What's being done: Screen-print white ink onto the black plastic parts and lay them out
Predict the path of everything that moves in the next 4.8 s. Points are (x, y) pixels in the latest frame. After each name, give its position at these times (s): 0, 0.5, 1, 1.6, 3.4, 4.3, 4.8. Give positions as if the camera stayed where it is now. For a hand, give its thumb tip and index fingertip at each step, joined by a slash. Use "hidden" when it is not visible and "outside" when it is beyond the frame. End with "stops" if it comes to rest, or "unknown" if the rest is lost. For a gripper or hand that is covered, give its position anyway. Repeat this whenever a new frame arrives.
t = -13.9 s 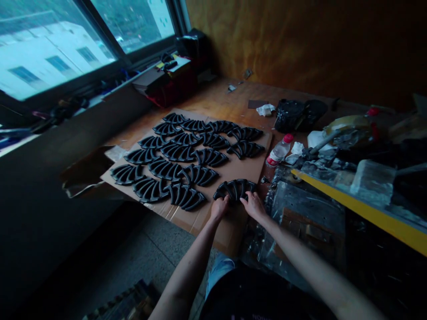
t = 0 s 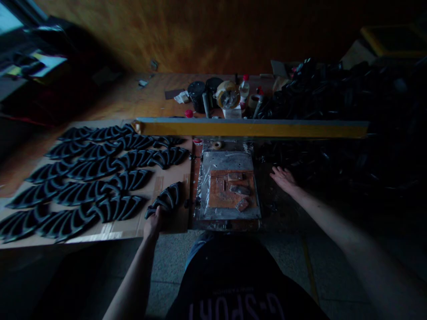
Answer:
aluminium screen-printing frame: (244, 128) (244, 128) (234, 185) (231, 183) (244, 131) stops
ink-covered squeegee: (233, 114) (233, 114) (233, 114) (240, 185) (234, 115) stops
black plastic part: (179, 192) (179, 192) (179, 192) (179, 192) (179, 192) (182, 188) (174, 172)
black plastic part: (173, 195) (173, 195) (173, 195) (173, 195) (173, 195) (178, 188) (169, 174)
black plastic part: (167, 198) (167, 198) (167, 198) (167, 198) (167, 198) (166, 190) (165, 186)
black plastic part: (157, 207) (156, 207) (156, 206) (156, 206) (156, 206) (159, 193) (158, 189)
black plastic part: hidden (232, 183) hidden hidden hidden (153, 200) (145, 183)
black plastic part: hidden hidden hidden hidden (293, 188) (223, 185) (224, 185)
left hand: (162, 206)/(163, 215) (170, 159)/(178, 159) (190, 182)/(199, 180) (203, 193)/(202, 186) unknown
right hand: (274, 175)/(271, 176) (243, 180)/(237, 176) (264, 168)/(258, 168) (240, 191)/(235, 195) (300, 171)/(295, 170) (237, 185)/(228, 183) (226, 191)/(221, 180)

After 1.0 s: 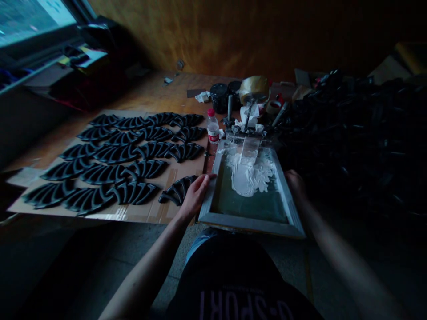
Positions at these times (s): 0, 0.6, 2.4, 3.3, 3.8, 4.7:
aluminium screen-printing frame: (251, 185) (243, 184) (271, 134) (271, 134) (271, 134) (244, 185)
ink-covered squeegee: (250, 149) (251, 188) (256, 118) (256, 118) (256, 118) (248, 165)
black plastic part: (191, 181) (191, 181) (191, 181) (196, 182) (190, 167) (194, 168)
black plastic part: (186, 186) (186, 186) (186, 186) (191, 182) (184, 168) (187, 169)
black plastic part: (180, 189) (180, 189) (180, 189) (181, 182) (181, 178) (180, 171)
black plastic part: (170, 196) (170, 196) (170, 196) (174, 184) (174, 180) (174, 172)
black plastic part: hidden hidden hidden (167, 190) (162, 173) (166, 174)
black plastic part: hidden hidden (306, 197) (236, 184) (237, 184) hidden
left hand: (209, 177)/(215, 176) (215, 189)/(213, 183) unknown
right hand: (279, 174)/(272, 173) (252, 193)/(247, 196) (314, 182)/(308, 181) (249, 187)/(240, 184) (237, 191)/(233, 180) (247, 168)/(246, 165)

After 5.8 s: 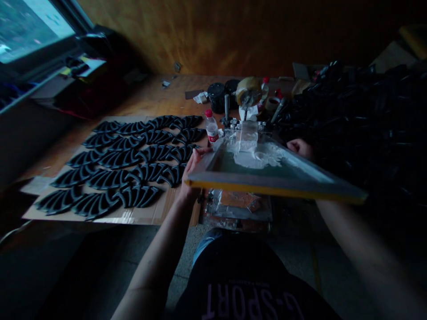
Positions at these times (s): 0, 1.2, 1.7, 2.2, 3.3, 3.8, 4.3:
aluminium screen-printing frame: (257, 164) (264, 130) (255, 174) (245, 183) (261, 156) (259, 133) (259, 133)
ink-covered squeegee: (248, 137) (248, 137) (248, 137) (244, 168) (260, 124) stops
black plastic part: hidden (291, 172) hidden hidden (246, 184) (227, 195) hidden
left hand: (197, 151)/(210, 153) (194, 171)/(192, 179) (198, 157)/(212, 162) (217, 188)/(214, 180) (198, 143)/(212, 143) (224, 191)/(229, 197) unknown
right hand: (281, 146)/(279, 147) (287, 174)/(286, 168) (266, 180)/(266, 181) (247, 174)/(245, 175) (275, 159)/(276, 161) (242, 192)/(241, 191) (297, 181)/(287, 176)

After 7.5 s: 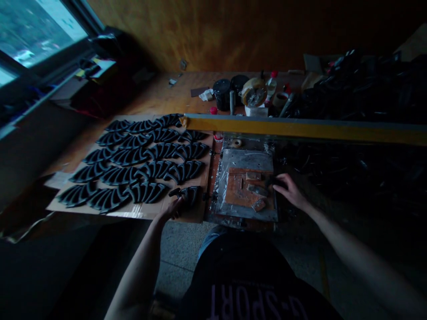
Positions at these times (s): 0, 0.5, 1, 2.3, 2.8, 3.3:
aluminium screen-printing frame: (280, 128) (280, 128) (257, 183) (261, 176) (273, 130) (273, 130)
black plastic part: (272, 182) (246, 184) hidden hidden (241, 184) (168, 208)
right hand: (275, 186)/(274, 180) (244, 187)/(240, 178) (283, 164)/(280, 155) (284, 136)/(286, 130) (246, 187)/(248, 188) (305, 170)/(301, 173)

